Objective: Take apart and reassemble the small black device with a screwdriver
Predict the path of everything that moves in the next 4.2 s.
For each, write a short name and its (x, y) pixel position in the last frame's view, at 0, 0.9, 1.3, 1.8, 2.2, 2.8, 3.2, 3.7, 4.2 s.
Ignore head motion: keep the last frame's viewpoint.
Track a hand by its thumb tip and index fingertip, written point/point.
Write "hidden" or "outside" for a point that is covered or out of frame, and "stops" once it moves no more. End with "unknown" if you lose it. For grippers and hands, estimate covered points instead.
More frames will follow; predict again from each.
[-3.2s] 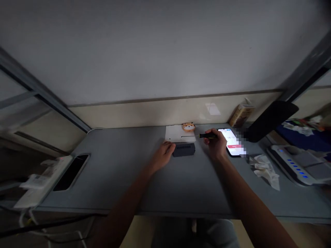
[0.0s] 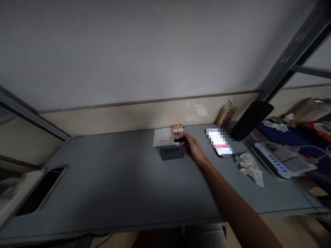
black and yellow screwdriver: (179, 140) (196, 137) (201, 138) (199, 139) (200, 139) (201, 138) (199, 138) (199, 139) (200, 142)
right hand: (183, 133)/(178, 138) (204, 123)/(199, 135) (208, 124)/(204, 134) (206, 124)/(204, 135) (206, 126)/(204, 135) (207, 126)/(205, 135) (208, 125)/(205, 134) (209, 124)/(204, 135) (211, 128)/(205, 139)

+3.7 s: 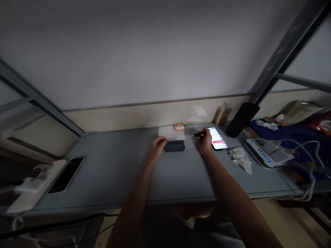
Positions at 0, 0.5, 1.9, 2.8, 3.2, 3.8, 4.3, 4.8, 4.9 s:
black and yellow screwdriver: (198, 135) (199, 138) (185, 149) (185, 149) (183, 150) (190, 142) (190, 141) (195, 138) (195, 139)
left hand: (166, 139)/(166, 141) (171, 147)/(169, 142) (165, 142)/(168, 145) (166, 140)/(170, 145) (166, 142)/(169, 146) (172, 148)/(174, 148) (173, 147)/(173, 147) (168, 139)/(169, 141) (166, 136)/(166, 139)
right hand: (206, 122)/(202, 132) (207, 125)/(203, 135) (186, 142)/(183, 153) (186, 141)/(181, 151) (182, 143)/(180, 153) (199, 131)/(191, 141) (198, 130)/(191, 139) (204, 130)/(196, 137) (204, 130)/(196, 137)

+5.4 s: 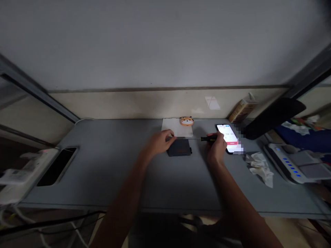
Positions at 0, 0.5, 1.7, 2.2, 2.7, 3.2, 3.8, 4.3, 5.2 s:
black and yellow screwdriver: (206, 138) (209, 138) (199, 151) (198, 150) (207, 142) (206, 140) (202, 139) (197, 137) (200, 138)
small black device body: (179, 148) (183, 154) (174, 152) (174, 153) (174, 154) (173, 151) stops
black device cover: (179, 147) (183, 152) (174, 151) (175, 151) (174, 153) (174, 150) stops
left hand: (174, 138)/(174, 138) (178, 155)/(185, 146) (176, 141)/(181, 139) (177, 140)/(182, 139) (186, 149)/(187, 146) (171, 131)/(172, 132) (165, 129)/(168, 129) (173, 136)/(175, 138) (162, 130)/(166, 129)
right hand: (218, 130)/(209, 135) (223, 130)/(213, 136) (205, 137)/(199, 148) (204, 136)/(200, 148) (220, 130)/(211, 138) (220, 130)/(210, 137) (214, 127)/(204, 137) (208, 128)/(197, 135) (213, 127)/(200, 135)

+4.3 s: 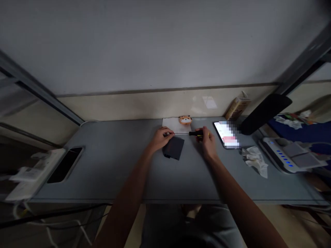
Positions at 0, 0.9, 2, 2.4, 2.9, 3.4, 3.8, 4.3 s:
black and yellow screwdriver: (194, 133) (197, 134) (212, 137) (203, 148) (207, 144) (197, 144) (199, 145) (196, 141)
small black device body: (173, 148) (173, 148) (178, 154) (179, 151) (183, 148) (173, 147) stops
black device cover: (174, 147) (174, 147) (178, 152) (179, 149) (184, 146) (191, 146) (195, 145) (193, 147)
left hand: (173, 134)/(174, 136) (162, 130)/(166, 128) (180, 151)/(181, 140) (176, 158)/(179, 146) (181, 157)/(180, 142) (171, 156)/(175, 137) (172, 153)/(178, 135) (175, 148)/(176, 145)
right hand: (204, 124)/(195, 132) (208, 123)/(197, 132) (226, 128)/(215, 135) (205, 135)/(204, 149) (216, 135)/(203, 144) (203, 134)/(196, 145) (207, 134)/(197, 144) (204, 133)/(194, 142)

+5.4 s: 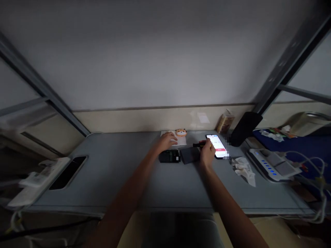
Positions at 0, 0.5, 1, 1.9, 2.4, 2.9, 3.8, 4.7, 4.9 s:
black and yellow screwdriver: (198, 145) (181, 141) (179, 145) (181, 145) (180, 145) (179, 137) stops
left hand: (176, 143)/(177, 143) (176, 165)/(178, 149) (174, 161)/(175, 152) (174, 159)/(175, 156) (174, 160)/(175, 155) (174, 160)/(175, 156) (175, 161)/(174, 157) (175, 160)/(176, 152) (175, 160)/(176, 151)
right hand: (210, 135)/(199, 143) (185, 129)/(183, 141) (183, 135)/(181, 147) (185, 135)/(181, 146) (183, 135)/(181, 145) (183, 128)/(177, 134) (182, 129)/(181, 135) (184, 130)/(179, 139) (185, 129)/(180, 138)

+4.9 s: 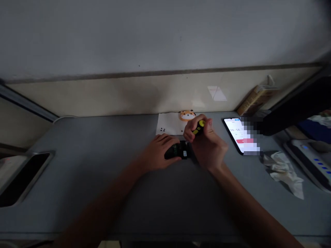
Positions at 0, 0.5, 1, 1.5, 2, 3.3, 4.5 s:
black and yellow screwdriver: (196, 130) (192, 133) (194, 135) (193, 136) (195, 133) stops
right hand: (208, 115)/(195, 132) (203, 119)/(190, 135) (203, 122)/(189, 137) (204, 121)/(190, 138) (206, 119)/(192, 136) (208, 118)/(192, 135) (210, 115)/(193, 133)

